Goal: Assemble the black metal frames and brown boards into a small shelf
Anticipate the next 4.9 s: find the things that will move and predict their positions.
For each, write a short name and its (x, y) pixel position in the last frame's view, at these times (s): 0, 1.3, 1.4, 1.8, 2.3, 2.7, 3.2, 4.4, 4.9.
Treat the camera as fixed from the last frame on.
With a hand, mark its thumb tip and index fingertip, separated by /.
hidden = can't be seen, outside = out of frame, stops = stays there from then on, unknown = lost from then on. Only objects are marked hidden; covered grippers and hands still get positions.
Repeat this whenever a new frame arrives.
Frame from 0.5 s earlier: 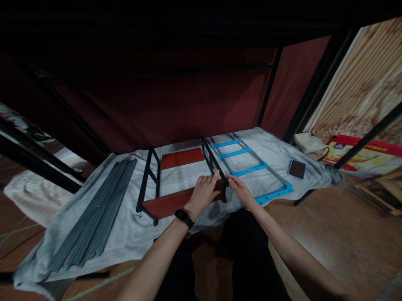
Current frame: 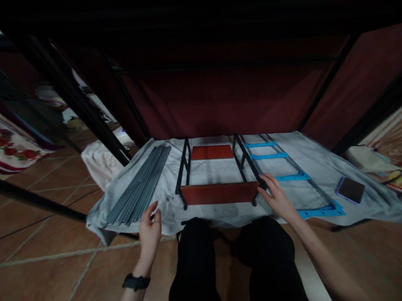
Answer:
small silver screw: hidden hidden hidden hidden (172, 197) (171, 193) (168, 188) (171, 191) (172, 190)
left hand: (158, 211)/(159, 204) (178, 207)/(182, 207) (178, 206)/(183, 206) (178, 208)/(183, 206) (167, 203)/(174, 200) (167, 199)/(171, 198) (165, 189)/(166, 187) (167, 191)/(169, 188) (170, 192)/(171, 189)
right hand: (260, 189)/(258, 176) (207, 191)/(202, 187) stops

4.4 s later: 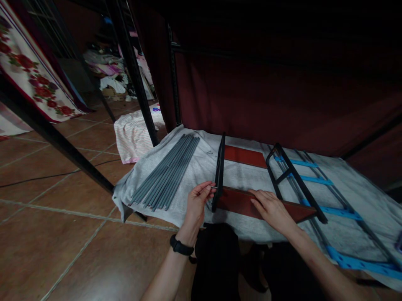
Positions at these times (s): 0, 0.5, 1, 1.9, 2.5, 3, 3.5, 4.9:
left hand: (212, 187)/(212, 183) (214, 188)/(213, 185) (214, 187)/(213, 184) (219, 187)/(216, 185) (218, 186)/(218, 186) (219, 189)/(217, 179) (220, 190)/(219, 179) (216, 188)/(218, 190)

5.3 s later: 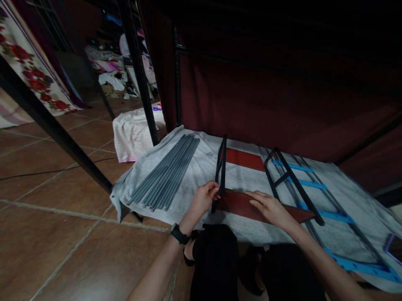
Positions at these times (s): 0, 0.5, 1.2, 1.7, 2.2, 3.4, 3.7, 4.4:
small silver screw: (219, 196) (218, 191) (220, 189) (220, 188) (220, 186) (219, 191) (218, 193) (218, 188)

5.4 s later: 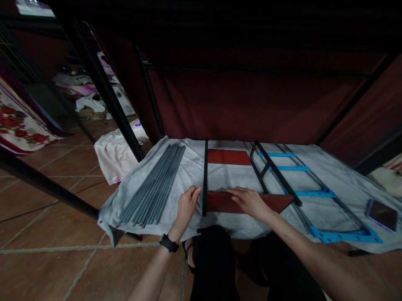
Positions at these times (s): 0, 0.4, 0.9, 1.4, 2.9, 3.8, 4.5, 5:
left hand: (200, 189)/(198, 199) (200, 188)/(197, 198) (201, 191)/(201, 190) (201, 192)/(201, 189) (202, 191)/(201, 189) (201, 191)/(201, 194) stops

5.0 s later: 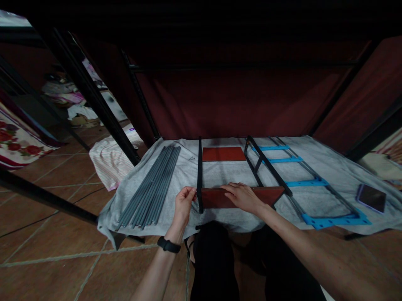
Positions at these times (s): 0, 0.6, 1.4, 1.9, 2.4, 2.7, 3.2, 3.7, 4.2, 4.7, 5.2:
small silver screw: hidden hidden hidden hidden (200, 220) (271, 230) (320, 213) (301, 186) (290, 183) stops
left hand: (197, 189)/(196, 192) (197, 190)/(197, 190) (181, 202)/(181, 201) (188, 199)/(192, 197) (200, 219)/(196, 218) (275, 232)/(262, 228) (306, 212)/(299, 208) (283, 188)/(280, 184) (281, 188)/(277, 178) (285, 192)/(283, 179) (280, 188)/(278, 183)
right hand: (226, 193)/(220, 188) (225, 193)/(219, 189) (251, 210)/(240, 201) (278, 243)/(265, 234) (275, 238)/(264, 232) (281, 244)/(265, 241) (329, 217)/(321, 218) (304, 183)/(298, 185) (295, 182)/(291, 183) stops

